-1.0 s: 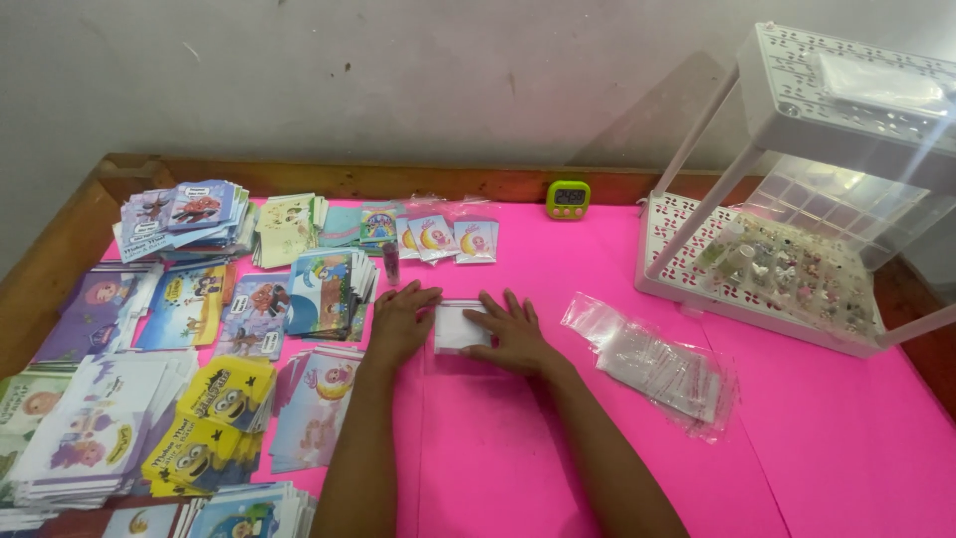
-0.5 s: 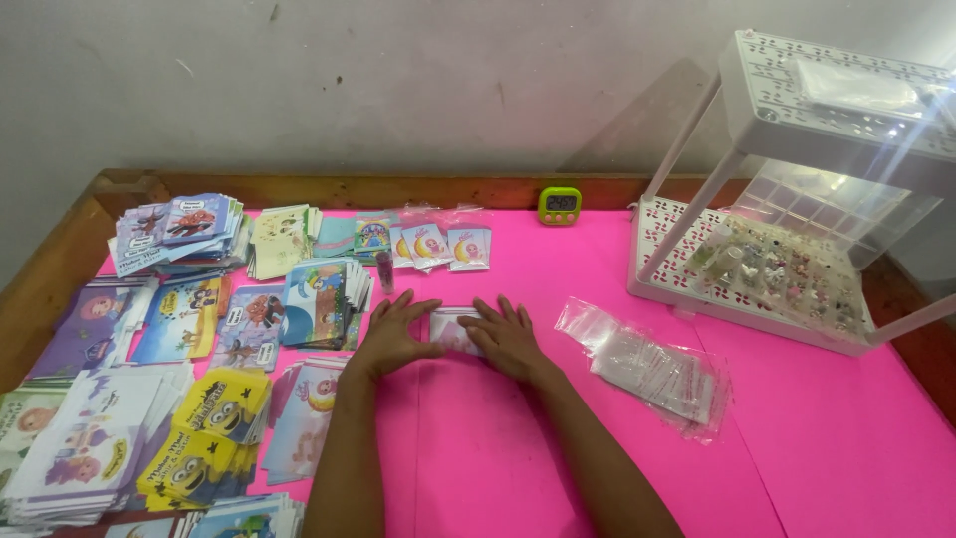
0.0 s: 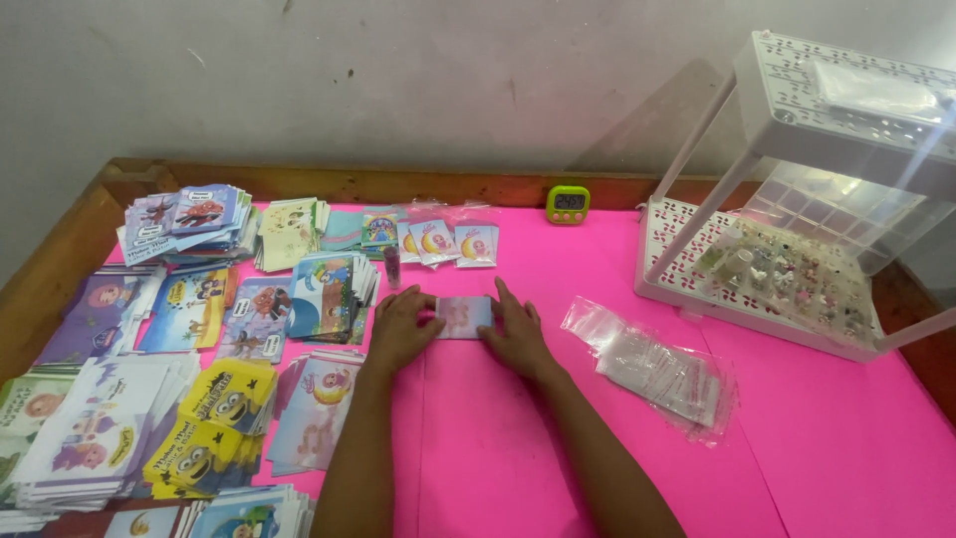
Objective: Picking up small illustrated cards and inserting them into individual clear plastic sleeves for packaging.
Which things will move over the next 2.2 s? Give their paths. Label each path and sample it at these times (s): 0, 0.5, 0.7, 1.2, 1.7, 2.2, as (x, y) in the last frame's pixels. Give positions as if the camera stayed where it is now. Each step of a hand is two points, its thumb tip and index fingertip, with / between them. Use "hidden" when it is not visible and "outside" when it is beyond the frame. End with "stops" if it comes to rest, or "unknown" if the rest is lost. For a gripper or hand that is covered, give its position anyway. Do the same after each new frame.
left hand: (440, 323)/(436, 312) (462, 334)/(446, 290) (450, 333)/(449, 293) (431, 330)/(442, 289) (452, 308)/(451, 276) (476, 323)/(462, 279)
right hand: (482, 330)/(499, 280) (479, 330)/(473, 311) (476, 331)/(471, 310) (478, 330)/(476, 291) (491, 322)/(483, 321) (507, 310)/(513, 281)

